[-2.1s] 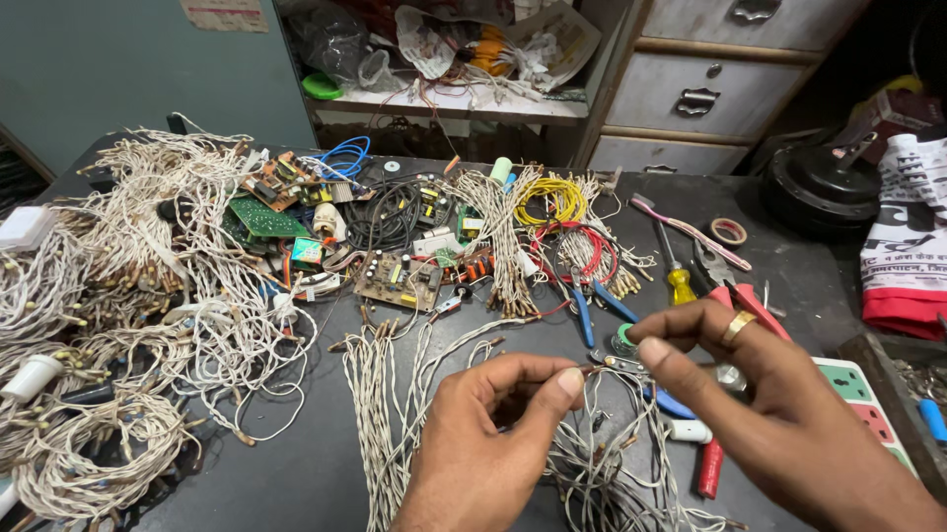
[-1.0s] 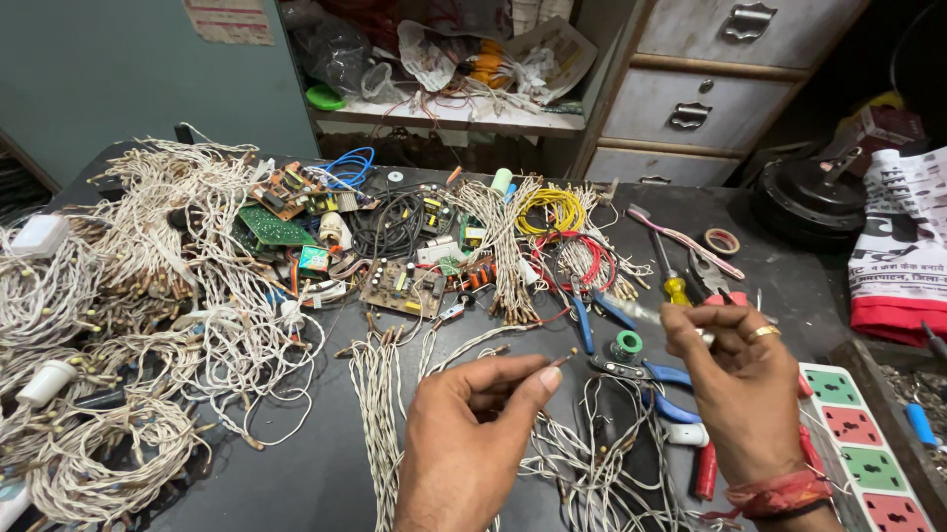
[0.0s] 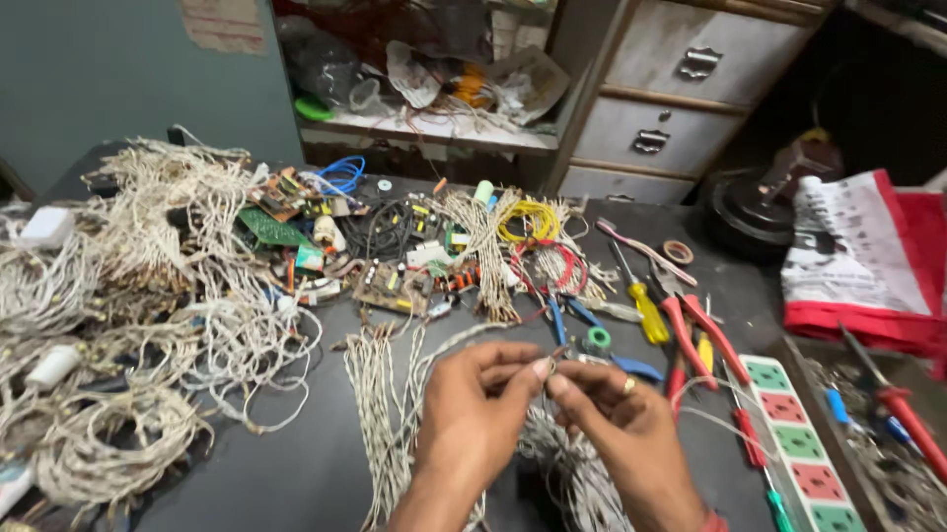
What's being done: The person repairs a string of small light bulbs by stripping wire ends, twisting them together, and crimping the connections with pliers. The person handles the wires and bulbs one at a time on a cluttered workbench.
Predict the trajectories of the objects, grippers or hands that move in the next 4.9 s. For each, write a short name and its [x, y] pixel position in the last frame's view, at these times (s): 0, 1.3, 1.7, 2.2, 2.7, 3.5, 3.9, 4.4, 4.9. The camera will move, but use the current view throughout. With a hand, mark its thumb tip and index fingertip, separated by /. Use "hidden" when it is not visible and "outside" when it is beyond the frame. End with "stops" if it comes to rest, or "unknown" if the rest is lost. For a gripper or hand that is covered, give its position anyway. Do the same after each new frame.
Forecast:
white string of small light bulbs: [559, 451] [575, 468] [578, 468] [569, 467] [564, 467] [565, 466] [566, 472] [565, 467] [577, 470]
left hand: [540, 371]/[536, 359] [557, 380]/[547, 378] [555, 377]/[544, 376] [546, 371]/[536, 378] [558, 381]/[556, 389] [545, 383]/[552, 383] [550, 393]/[554, 394] [549, 385]/[542, 386] [561, 395]/[559, 377]
right hand: [563, 390]/[554, 371] [586, 386]/[568, 374] [584, 387]/[563, 376] [562, 397]/[552, 390] [568, 405]/[573, 387] [579, 399]/[563, 390] [580, 399]/[565, 406] [574, 395]/[562, 385] [580, 390]/[564, 389]

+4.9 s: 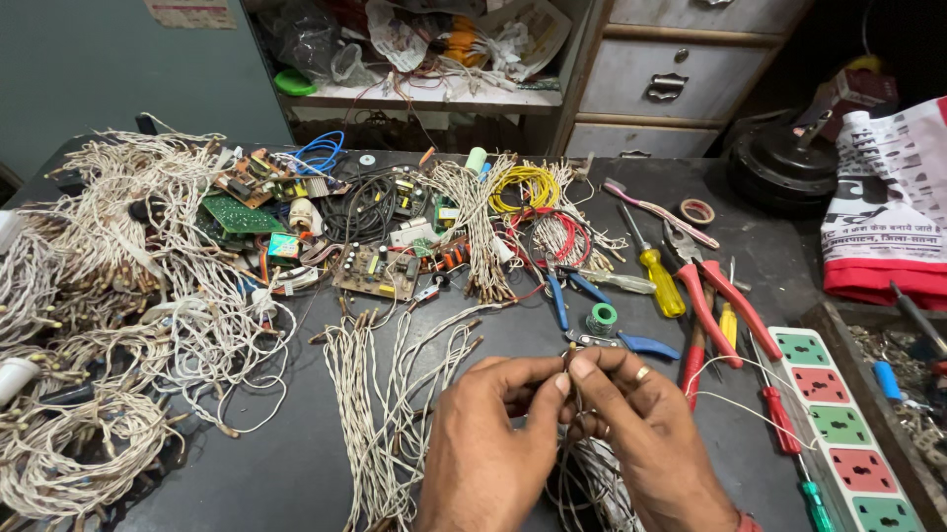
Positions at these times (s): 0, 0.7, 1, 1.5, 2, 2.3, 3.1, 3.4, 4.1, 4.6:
left hand: [561, 383]/[561, 361] [565, 377]/[555, 371] [571, 380]/[558, 373] [571, 390]/[555, 380] [569, 394]/[554, 387] [558, 374]/[548, 372] [550, 366]/[554, 366] [551, 367]/[556, 363] [566, 384]/[558, 374] [569, 384]/[563, 377]
right hand: [587, 373]/[571, 372] [595, 375]/[577, 368] [594, 370]/[573, 368] [598, 367]/[579, 367] [602, 372]/[581, 368] [594, 374]/[576, 356] [582, 388]/[596, 356] [578, 386]/[590, 358] [600, 375]/[584, 365] [611, 360]/[591, 361]

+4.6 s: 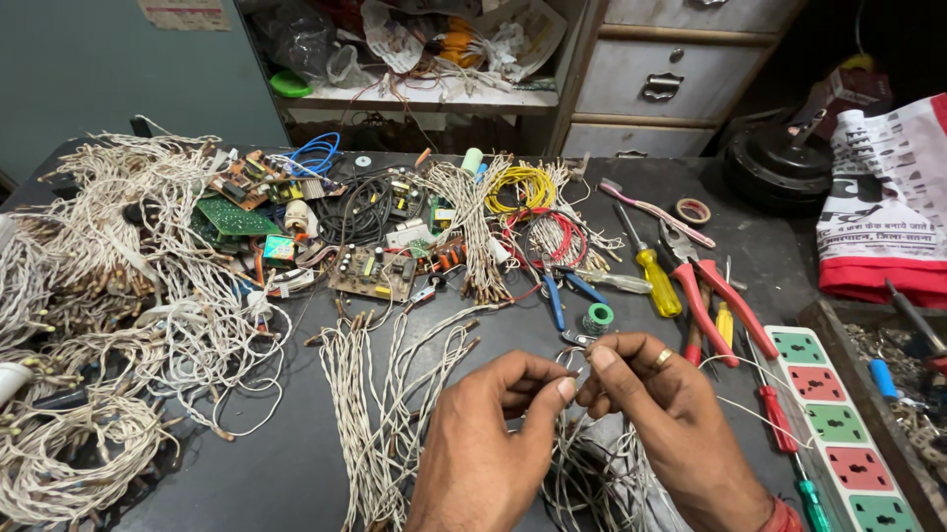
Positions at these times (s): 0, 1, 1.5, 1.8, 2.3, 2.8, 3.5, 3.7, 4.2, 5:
white string of small light bulbs: [586, 455] [586, 462] [589, 465] [592, 467] [592, 469] [594, 473] [590, 472] [590, 471] [587, 460] [584, 456]
left hand: [565, 385]/[560, 377] [564, 370]/[553, 382] [569, 376]/[557, 384] [567, 387]/[558, 384] [569, 392]/[559, 385] [573, 393]/[559, 389] [577, 380]/[564, 381] [571, 386]/[566, 385] [548, 382]/[541, 373] [553, 372]/[546, 373]
right hand: [608, 359]/[588, 361] [582, 375]/[567, 368] [593, 373]/[572, 369] [595, 373]/[573, 371] [597, 372]/[572, 368] [595, 374]/[571, 371] [595, 371]/[572, 365] [595, 375]/[574, 371] [599, 360]/[574, 344] [592, 366]/[578, 366]

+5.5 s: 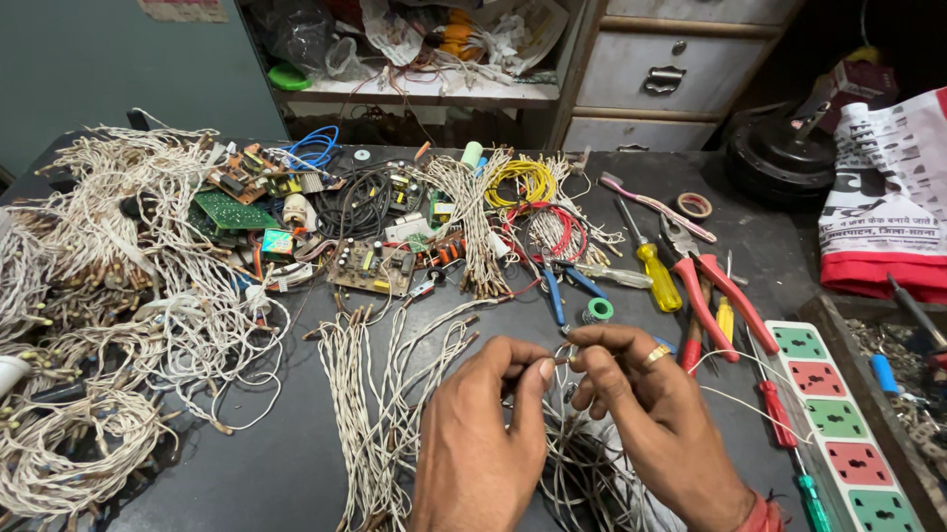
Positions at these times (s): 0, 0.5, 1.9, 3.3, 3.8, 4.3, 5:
left hand: [540, 367]/[533, 358] [539, 371]/[531, 369] [540, 378]/[531, 369] [543, 383]/[539, 377] [530, 371]/[524, 364] [545, 378]/[538, 373] [528, 372]/[522, 365]
right hand: [597, 362]/[578, 343] [587, 376]/[576, 368] [585, 383]/[579, 367] [581, 372]/[576, 389] [578, 388]/[569, 368] [587, 374]/[583, 385] [570, 386]/[572, 362]

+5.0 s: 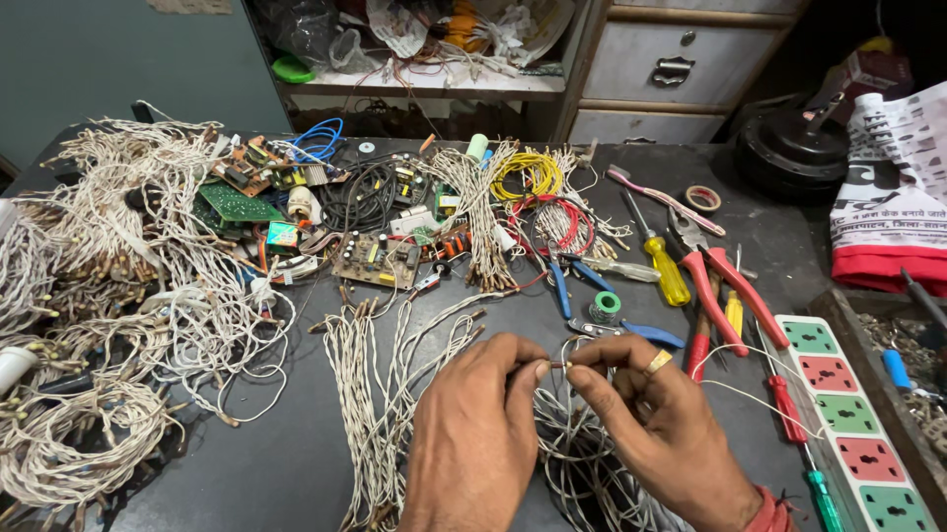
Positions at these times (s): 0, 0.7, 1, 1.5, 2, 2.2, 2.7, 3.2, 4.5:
white string of small light bulbs: [574, 443] [574, 446] [573, 441] [572, 444] [566, 442] [565, 446] [564, 446] [582, 432] [562, 425]
blue-handled needle-nose pliers: [570, 276] [570, 276] [570, 276] [570, 276] [570, 276] [570, 276] [570, 276] [570, 276] [642, 352]
left hand: [534, 365]/[528, 358] [553, 372]/[547, 367] [533, 366]/[530, 358] [538, 367]/[531, 364] [528, 368]/[526, 369] [530, 367]/[528, 366] [519, 383]/[530, 363] [514, 363]/[509, 355] [501, 347]/[490, 342]
right hand: [576, 380]/[578, 356] [587, 366]/[579, 381] [603, 364]/[589, 361] [577, 381]/[572, 365] [570, 385]/[562, 377] [569, 390]/[562, 391] [571, 392]/[566, 400] [611, 354]/[601, 340] [658, 354]/[618, 349]

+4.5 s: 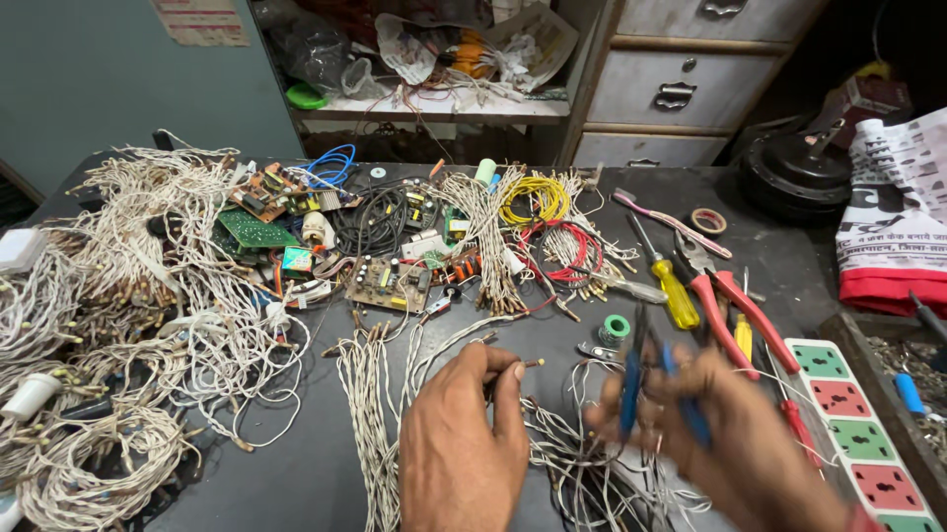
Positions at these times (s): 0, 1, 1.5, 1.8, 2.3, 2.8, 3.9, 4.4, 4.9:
white string of small light bulbs: [574, 451] [547, 437] [545, 435] [547, 433] [551, 438] [556, 441] [551, 436] stops
blue-handled needle-nose pliers: [653, 377] [578, 440] [577, 439] [584, 431] [599, 431] [601, 437] [592, 435] stops
left hand: [511, 371]/[501, 366] [523, 383]/[518, 370] [523, 386]/[524, 374] [528, 385]/[525, 376] [526, 380]/[526, 376] [530, 387]/[529, 381] [522, 381]/[516, 380] stops
right hand: [668, 378]/[627, 372] [592, 437]/[556, 458] [585, 432]/[565, 456] [545, 468]/[568, 479] [555, 492]/[607, 486] [576, 503]/[603, 494] [556, 464]/[562, 457] [549, 463]/[561, 469] [546, 453]/[562, 483]

